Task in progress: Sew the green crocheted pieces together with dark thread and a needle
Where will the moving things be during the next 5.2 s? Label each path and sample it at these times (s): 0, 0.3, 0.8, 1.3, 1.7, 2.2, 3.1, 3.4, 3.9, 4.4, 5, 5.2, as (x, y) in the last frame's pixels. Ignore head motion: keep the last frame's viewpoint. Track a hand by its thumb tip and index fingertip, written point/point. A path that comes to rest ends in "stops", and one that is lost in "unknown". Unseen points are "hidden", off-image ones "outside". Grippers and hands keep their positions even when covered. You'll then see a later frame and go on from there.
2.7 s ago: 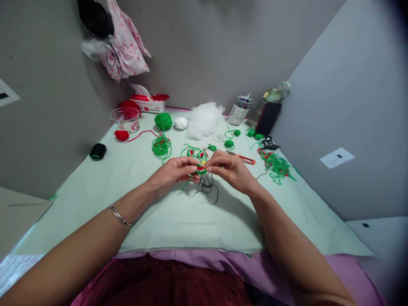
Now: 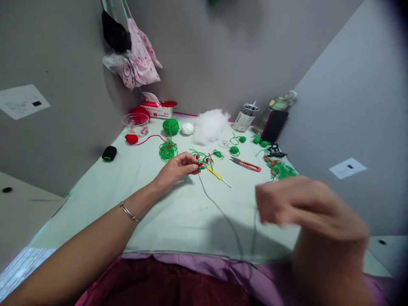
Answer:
small green and red crocheted piece: (200, 167) (203, 169) (200, 168) (199, 166) (197, 164) (197, 165) (198, 170) (199, 171) (200, 170) (200, 168) (184, 155) (186, 155)
needle with dark thread: (229, 223) (226, 239) (227, 240) stops
orange-handled thread snips: (246, 164) (246, 164) (246, 164) (239, 163) (217, 166) (208, 169) (207, 169) (209, 170) (234, 165) (250, 171) stops
left hand: (200, 166)/(195, 165) (203, 168)/(199, 167) (200, 167)/(196, 167) (199, 165)/(194, 164) (197, 164)/(194, 163) (199, 163)/(192, 163) (201, 165)/(195, 168) (203, 166)/(197, 169) (200, 165)/(195, 169) (201, 164)/(195, 168) (183, 153)/(180, 153) (178, 151)/(177, 146)
right hand: (269, 214)/(256, 214) (206, 169)/(207, 172) (216, 183)/(208, 183) (245, 168)/(238, 164) (217, 171)/(214, 163) (213, 173)/(209, 165) (210, 174)/(206, 167) (210, 176)/(207, 172) (226, 166)/(225, 167) (210, 183)/(209, 187) (211, 185)/(209, 190) (212, 187)/(209, 190)

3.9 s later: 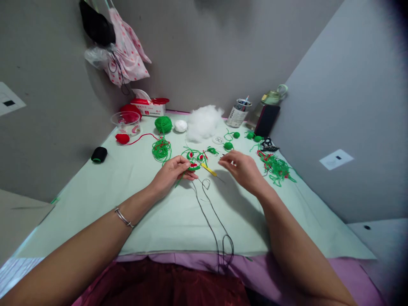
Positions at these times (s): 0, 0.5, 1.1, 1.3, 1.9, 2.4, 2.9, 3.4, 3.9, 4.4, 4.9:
small green and red crocheted piece: (194, 167) (194, 166) (178, 153) stops
small green and red crocheted piece: (191, 156) (191, 156) (191, 156) (191, 156) (191, 155) (188, 152) (198, 159) (198, 161) (197, 161) (198, 164) (200, 164)
needle with dark thread: (224, 237) (225, 237) (225, 237) (225, 236) (223, 229) (227, 224) (223, 221) stops
orange-handled thread snips: (226, 162) (239, 167) stops
left hand: (194, 162)/(189, 167) (194, 162)/(189, 165) (177, 152)/(174, 151) (171, 149)/(170, 145) (189, 153)/(191, 154) (190, 153)/(188, 151) (197, 160)/(193, 158) (198, 161)/(192, 160) (198, 160)/(190, 159) (199, 164)/(191, 163) (200, 165)/(191, 164)
right hand: (220, 163)/(219, 164) (206, 180)/(205, 185) (206, 182)/(205, 187) (207, 184)/(205, 187) (214, 160)/(214, 160) (220, 154)/(217, 153) (205, 166)/(203, 168) (204, 169)/(203, 175) (205, 169)/(203, 176) stops

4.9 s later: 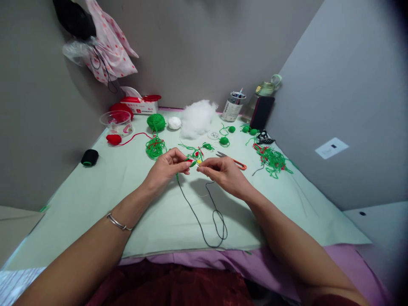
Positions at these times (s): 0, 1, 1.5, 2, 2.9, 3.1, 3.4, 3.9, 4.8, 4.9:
small green and red crocheted piece: (192, 162) (193, 162) (194, 164) (193, 164) (191, 171) stops
needle with dark thread: (217, 218) (216, 219) (216, 219) (216, 219) (218, 161) (219, 166) (188, 196) (231, 155) (226, 149) (229, 148)
left hand: (193, 163)/(185, 162) (192, 161)/(187, 160) (196, 162)/(188, 162) (195, 162)/(188, 163) (195, 171)/(190, 169) stops
right hand: (198, 168)/(199, 176) (198, 167)/(196, 169) (196, 170)/(195, 165) (196, 164)/(194, 161) (272, 121)/(281, 136) (276, 118)/(279, 134) (197, 163)/(192, 173) (268, 132)/(261, 137) (242, 134)/(243, 145) (247, 133)/(248, 142)

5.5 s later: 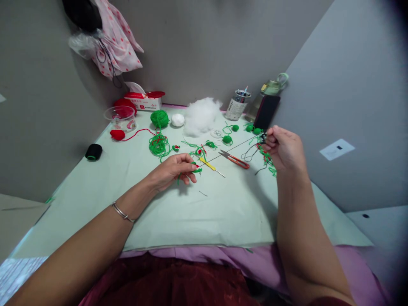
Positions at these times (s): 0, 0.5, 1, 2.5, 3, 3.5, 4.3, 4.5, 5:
needle with dark thread: (241, 144) (243, 144) (241, 150) (200, 163) (211, 181) (218, 174) (239, 153) (188, 185) (217, 166)
right hand: (269, 125)/(269, 134) (275, 123)/(273, 134) (248, 134)/(242, 138) (201, 163)/(202, 168) (200, 169)/(202, 178) (207, 162)/(207, 172) (294, 118)/(296, 140) (276, 124)/(274, 130) (225, 151)/(225, 154)

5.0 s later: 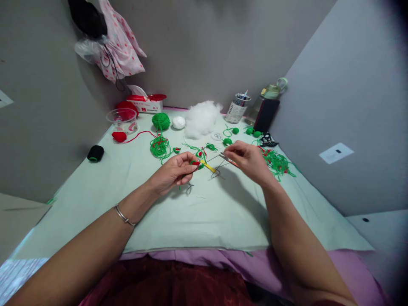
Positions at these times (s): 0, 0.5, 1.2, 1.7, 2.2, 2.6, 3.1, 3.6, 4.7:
needle with dark thread: (217, 168) (207, 169) (209, 170) (210, 173) (207, 173) (216, 172) (206, 173) stops
right hand: (225, 154)/(225, 157) (205, 170)/(203, 170) (210, 170)/(206, 167) (208, 171)/(207, 170) (204, 165)/(202, 165) (216, 156)/(210, 145) (211, 163)/(207, 166) (212, 164)/(209, 169) (206, 164)/(205, 166)

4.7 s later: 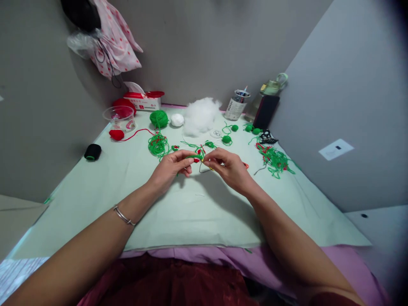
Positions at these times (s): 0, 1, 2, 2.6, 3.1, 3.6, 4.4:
small green and red crocheted piece: (197, 159) (197, 159) (183, 151) (193, 156) (182, 150) (181, 149) (198, 161)
needle with dark thread: (203, 169) (200, 168) (271, 139) (188, 171) (209, 184) (240, 205) (204, 183)
left hand: (197, 159)/(198, 157) (199, 160)/(193, 158) (184, 152)/(180, 152) (195, 158)/(189, 158) (182, 150)/(178, 151) (182, 149)/(178, 150) (197, 161)/(194, 160)
right hand: (205, 162)/(204, 164) (203, 164)/(203, 161) (372, 121)/(375, 127) (198, 164)/(198, 166) unknown

